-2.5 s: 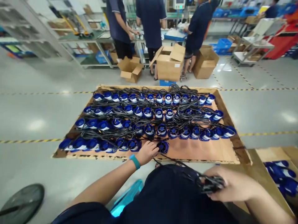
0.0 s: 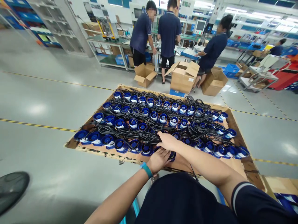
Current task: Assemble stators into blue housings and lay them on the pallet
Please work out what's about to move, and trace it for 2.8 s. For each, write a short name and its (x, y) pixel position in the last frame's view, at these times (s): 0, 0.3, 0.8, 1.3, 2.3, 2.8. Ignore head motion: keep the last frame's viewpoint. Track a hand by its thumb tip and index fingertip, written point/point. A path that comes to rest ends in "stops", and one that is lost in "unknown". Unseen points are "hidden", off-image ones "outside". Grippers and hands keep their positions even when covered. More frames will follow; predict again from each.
blue pump housing: (170, 156) (172, 157) (176, 158) (177, 156) stops
coiled black power cable: (153, 137) (153, 138) (162, 140) (174, 143) (175, 142) (176, 145)
left hand: (170, 160)/(173, 153) (170, 159)/(171, 156) (175, 160)/(178, 154) (168, 144)/(174, 143) (172, 143)/(169, 147) (171, 144)/(175, 143)
right hand: (158, 146)/(158, 138) (160, 144)/(161, 144) (166, 146)/(165, 138) (204, 166)/(198, 164) (184, 149)/(180, 143) (183, 147)/(184, 150)

